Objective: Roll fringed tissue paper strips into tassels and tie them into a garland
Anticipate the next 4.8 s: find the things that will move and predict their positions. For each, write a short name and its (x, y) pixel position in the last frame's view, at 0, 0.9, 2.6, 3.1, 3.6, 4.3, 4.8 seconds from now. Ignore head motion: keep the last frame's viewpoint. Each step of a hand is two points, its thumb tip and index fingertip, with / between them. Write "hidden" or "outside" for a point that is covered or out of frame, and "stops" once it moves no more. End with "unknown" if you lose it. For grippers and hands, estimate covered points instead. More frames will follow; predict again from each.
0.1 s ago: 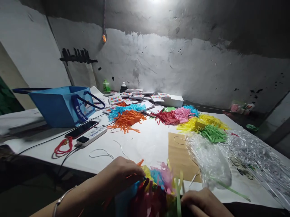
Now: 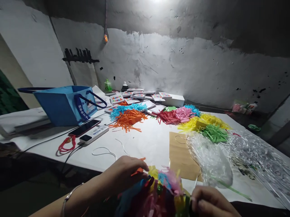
multicolored tissue tassel bundle: (155, 193) (162, 180) (163, 195) (125, 180) (140, 194) (154, 189) (155, 188)
thin white ribbon: hidden (172, 191) (172, 211) (162, 193) outside (169, 203) outside
left hand: (145, 173)/(147, 173) (145, 180)/(152, 169) (160, 205)/(162, 211) (118, 154)/(119, 156) (150, 175)/(152, 182) (163, 197)/(161, 202) outside

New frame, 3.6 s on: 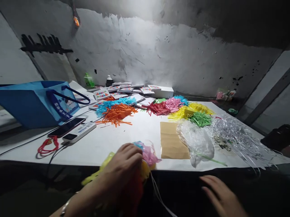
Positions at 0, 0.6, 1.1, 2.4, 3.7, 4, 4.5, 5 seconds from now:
multicolored tissue tassel bundle: (131, 175) (145, 170) (146, 170) (150, 177) (150, 175) (145, 174) (144, 177) (147, 180)
thin white ribbon: (159, 196) (159, 179) (160, 195) (166, 198) (162, 191) (163, 191) (163, 196) (163, 198)
left hand: (139, 158)/(142, 164) (154, 174)/(152, 179) (149, 191)/(151, 193) (154, 210)/(154, 213) (150, 188)/(148, 194) (148, 186)/(146, 193) (147, 204)/(144, 205) (146, 212)/(143, 213)
right hand: (196, 190)/(192, 179) (162, 181)/(160, 188) (169, 183)/(164, 180) (166, 175)/(169, 161) (179, 179)/(170, 161) (184, 183)/(172, 167) (176, 183)/(171, 179) (186, 195)/(177, 187)

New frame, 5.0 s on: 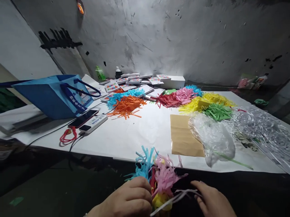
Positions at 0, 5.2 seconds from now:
multicolored tissue tassel bundle: (156, 181) (170, 180)
left hand: outside (144, 188)/(149, 155)
right hand: (200, 195)/(189, 185) (171, 180)/(172, 180)

